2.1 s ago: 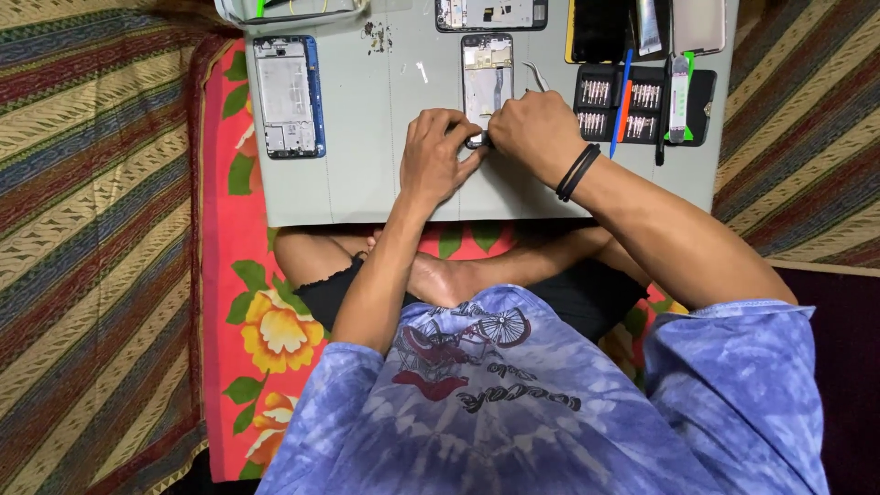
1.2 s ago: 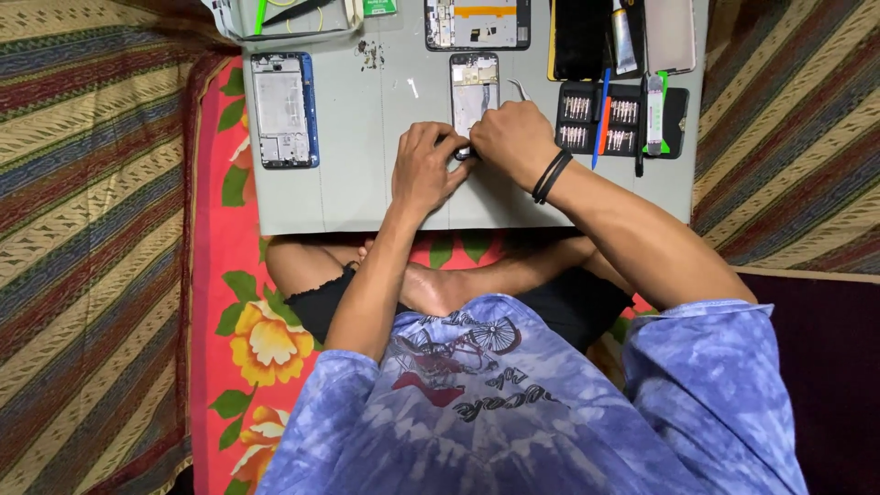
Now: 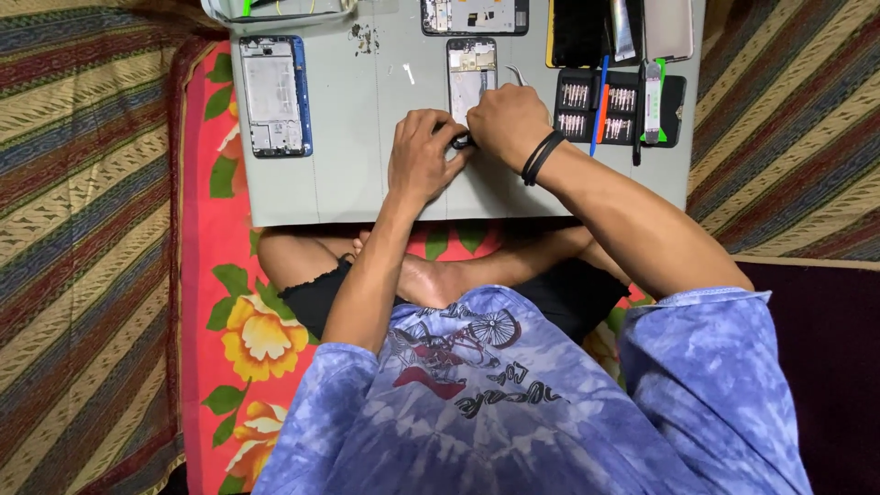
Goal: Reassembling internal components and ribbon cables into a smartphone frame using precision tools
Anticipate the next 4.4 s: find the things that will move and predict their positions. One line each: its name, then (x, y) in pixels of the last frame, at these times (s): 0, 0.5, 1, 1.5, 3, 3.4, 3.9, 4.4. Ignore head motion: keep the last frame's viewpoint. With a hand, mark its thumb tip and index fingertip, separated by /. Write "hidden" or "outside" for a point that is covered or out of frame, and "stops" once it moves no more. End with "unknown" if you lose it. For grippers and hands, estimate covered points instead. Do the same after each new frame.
right hand: (489, 120)/(497, 125) (508, 106)/(509, 95) (511, 143)/(513, 137) (518, 144)/(518, 139) (518, 146)/(519, 141) (516, 148)/(519, 141) (515, 136)/(521, 135) (520, 152)/(518, 145)

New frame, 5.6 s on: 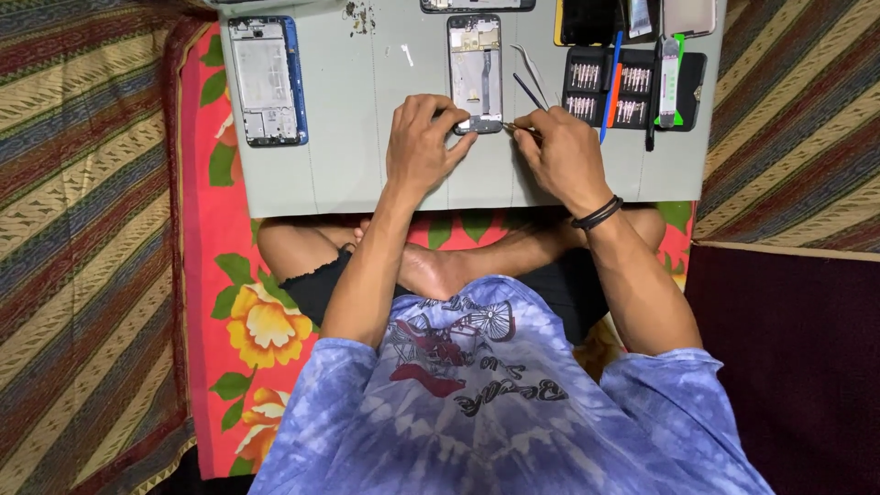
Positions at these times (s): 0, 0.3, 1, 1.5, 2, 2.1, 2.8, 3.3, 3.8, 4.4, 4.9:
gold precision screwdriver: (525, 128) (525, 128) (507, 120) (504, 119) (505, 117) (505, 117) (506, 121) (504, 121) (504, 121) hidden hidden
right hand: (521, 132)/(520, 129) (520, 132)/(520, 129) (518, 114)/(529, 109) (519, 104)/(524, 105) (523, 106)/(532, 113) (517, 110)/(529, 111) (516, 119)/(529, 116) (523, 123)/(523, 120) (525, 122)/(522, 118) (517, 101)/(530, 106) (512, 95)/(521, 97)

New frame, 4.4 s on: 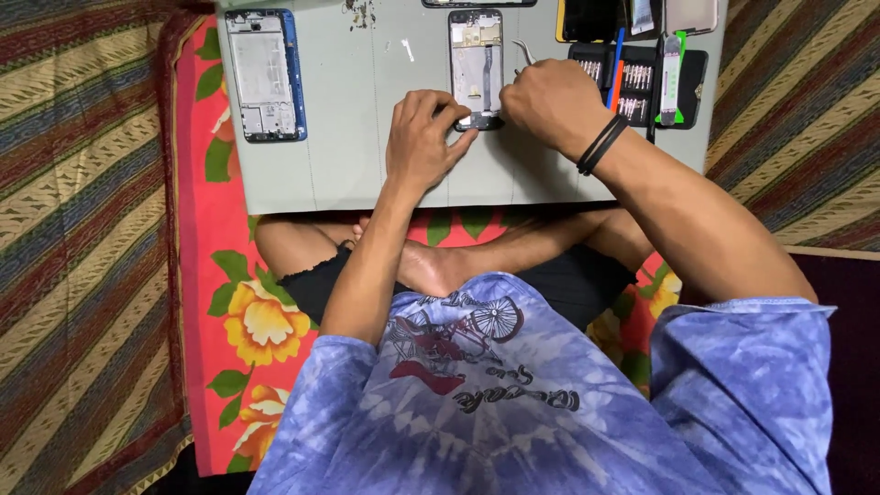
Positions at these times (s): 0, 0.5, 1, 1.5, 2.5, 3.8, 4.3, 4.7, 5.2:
right hand: (521, 99)/(534, 103) (515, 92)/(524, 94) (521, 93)/(526, 94) (515, 97)/(522, 96) (514, 99)/(521, 96) (512, 98)/(518, 92) (511, 101)/(523, 106) (518, 103)/(529, 108) (518, 101)/(523, 97)

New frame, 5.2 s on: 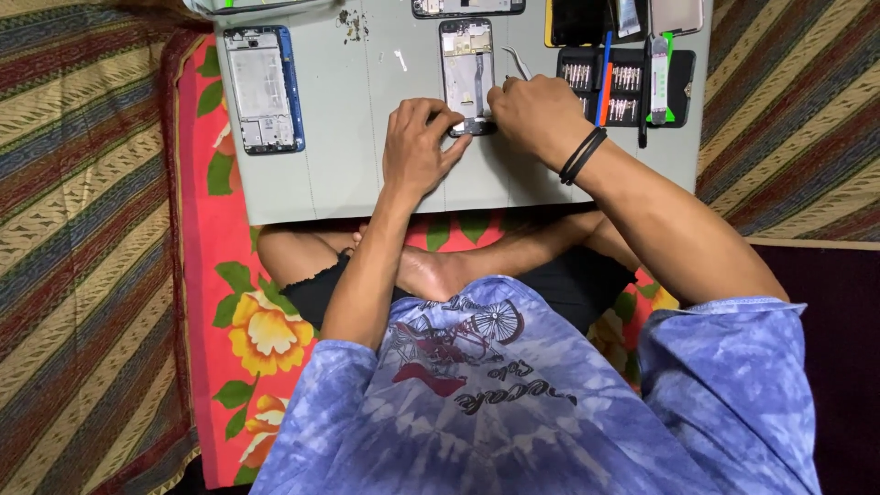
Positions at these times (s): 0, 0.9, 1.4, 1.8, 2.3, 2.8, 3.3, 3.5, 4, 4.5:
gold precision screwdriver: hidden (481, 120) (481, 120) (499, 122) (523, 124) stops
thin dark-handled brush: (518, 85) (518, 85) (518, 85) (518, 85) (518, 85) (518, 85) (518, 85) (518, 85) (518, 85) (530, 107)
left hand: (465, 133)/(458, 120) (466, 135)/(458, 120) (464, 135)/(458, 122) (465, 134)/(457, 120) (466, 136)/(458, 123) (453, 107)/(454, 104) (450, 80)/(446, 80) (451, 79)/(445, 78) (451, 87)/(450, 81) (427, 107)/(428, 105)
right hand: (510, 106)/(516, 101) (500, 107)/(507, 111) (502, 108)/(513, 115) (505, 107)/(513, 113) (515, 122)/(519, 112) stops

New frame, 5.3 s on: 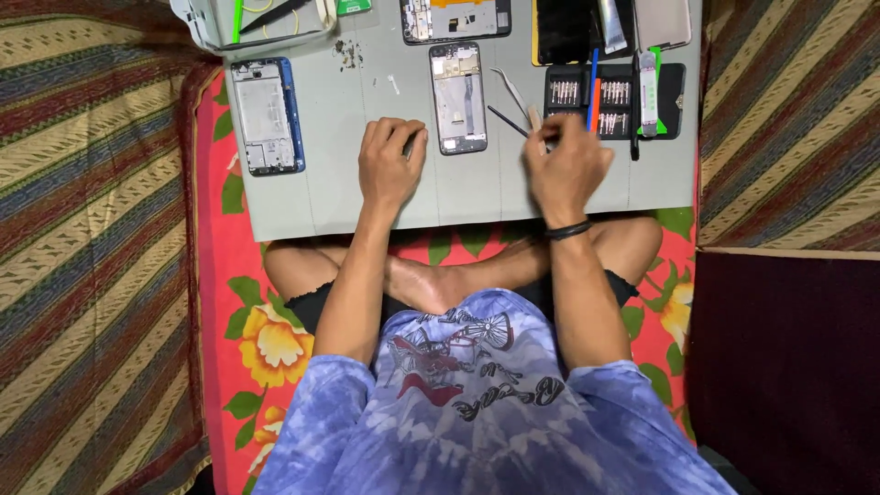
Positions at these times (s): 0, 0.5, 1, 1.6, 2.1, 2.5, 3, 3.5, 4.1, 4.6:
gold precision screwdriver: (536, 124) (578, 87) (579, 94) (580, 103) stops
curved metal tweezers: (513, 95) (513, 95) (505, 86) (505, 125) (471, 118) (466, 117) (464, 118) (507, 147) (503, 156) (501, 156)
right hand: (536, 136)/(546, 126) (574, 98)/(580, 100) (509, 91)/(521, 90) (498, 134)/(505, 116) (479, 127)/(478, 118) (480, 124)/(478, 119) (479, 124)/(477, 120) (516, 155)/(511, 150) (513, 164)/(509, 160) (514, 164)/(507, 161)

